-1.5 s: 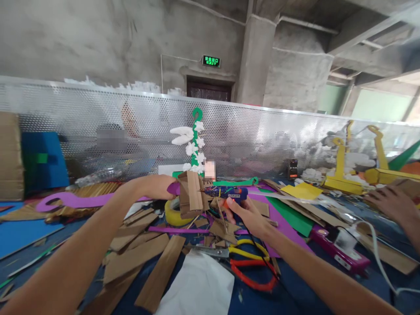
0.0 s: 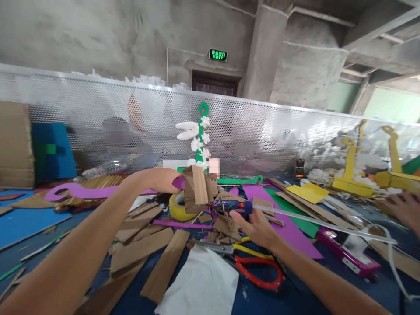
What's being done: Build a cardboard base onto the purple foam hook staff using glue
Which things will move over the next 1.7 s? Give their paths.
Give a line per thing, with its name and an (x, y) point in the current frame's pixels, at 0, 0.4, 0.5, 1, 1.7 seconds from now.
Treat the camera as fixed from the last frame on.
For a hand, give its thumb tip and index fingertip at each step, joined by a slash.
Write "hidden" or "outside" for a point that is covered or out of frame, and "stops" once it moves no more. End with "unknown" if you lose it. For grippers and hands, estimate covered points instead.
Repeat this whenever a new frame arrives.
purple foam hook staff with cardboard base: hidden hidden hidden (107, 189) (129, 192)
blue hot glue gun: (240, 207) (241, 206) (242, 207) (245, 203) (260, 186)
right hand: (230, 211)/(230, 217) (233, 210)/(231, 214) (233, 210)/(233, 216) (238, 207)/(235, 217) (250, 189)/(248, 196)

